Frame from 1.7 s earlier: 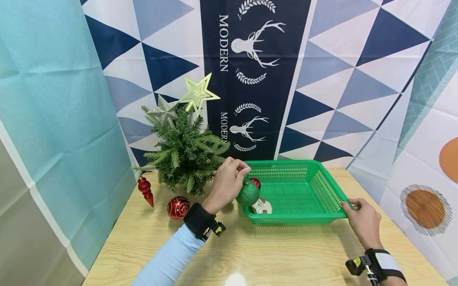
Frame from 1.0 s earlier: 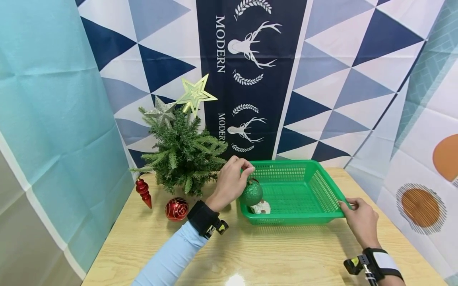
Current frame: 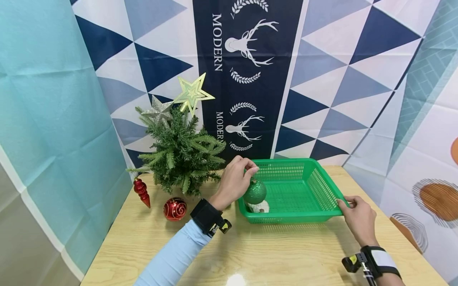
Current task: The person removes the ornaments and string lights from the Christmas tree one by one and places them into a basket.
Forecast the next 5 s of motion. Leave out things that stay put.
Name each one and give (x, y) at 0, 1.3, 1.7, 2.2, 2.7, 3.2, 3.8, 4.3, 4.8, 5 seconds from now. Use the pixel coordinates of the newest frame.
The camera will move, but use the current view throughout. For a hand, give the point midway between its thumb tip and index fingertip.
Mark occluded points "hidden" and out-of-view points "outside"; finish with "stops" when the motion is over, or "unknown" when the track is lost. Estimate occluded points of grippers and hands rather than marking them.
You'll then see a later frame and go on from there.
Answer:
large green glitter ball ornament: (255, 192) (262, 192) (261, 194) (263, 195) (267, 198) (268, 200) (270, 205) (273, 207) (274, 182) (274, 182)
left hand: (264, 169) (271, 171) (273, 174) (275, 176) (279, 179) (279, 182) (281, 187) (279, 189) (242, 183) (233, 183)

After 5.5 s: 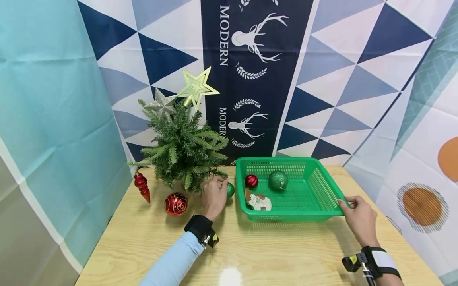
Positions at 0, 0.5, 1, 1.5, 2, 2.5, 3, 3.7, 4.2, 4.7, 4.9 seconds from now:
left hand: (234, 179) (234, 180) (231, 179) (230, 174) (230, 174) (234, 170) (234, 171) (232, 180) (234, 186) (236, 174) (237, 174)

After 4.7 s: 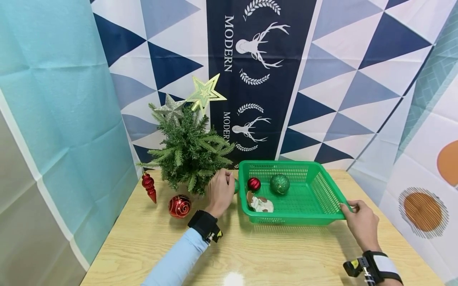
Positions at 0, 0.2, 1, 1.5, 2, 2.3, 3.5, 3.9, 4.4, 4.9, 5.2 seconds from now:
small green ball ornament: (236, 187) (236, 187) (236, 190) (234, 193) (234, 192) (234, 192) (231, 193) (232, 192) (232, 195) (234, 191) (236, 190)

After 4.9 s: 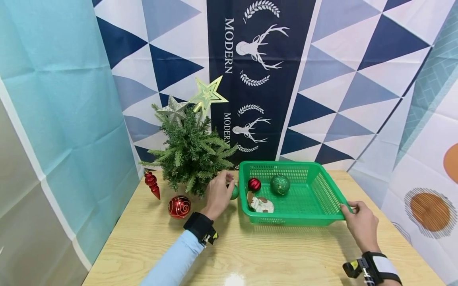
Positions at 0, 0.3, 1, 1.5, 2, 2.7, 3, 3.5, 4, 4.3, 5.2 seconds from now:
right hand: (353, 205) (354, 205) (354, 206) (353, 206) (353, 203) (335, 201) stops

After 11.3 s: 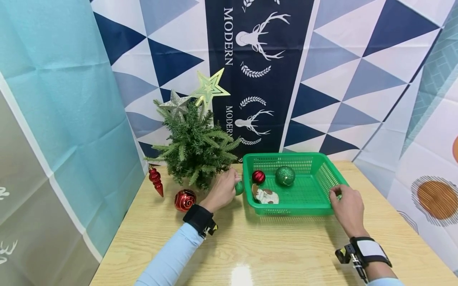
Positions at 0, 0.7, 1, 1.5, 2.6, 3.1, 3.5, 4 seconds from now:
small green ball ornament: (238, 188) (234, 191) (235, 190) (237, 194) (243, 187) (251, 185) (255, 183) (262, 184)
left hand: (246, 180) (242, 176) (244, 175) (246, 174) (252, 167) (260, 165) (266, 167) (274, 168)
right hand: (340, 191) (340, 192) (340, 192) (340, 192) (359, 192) stops

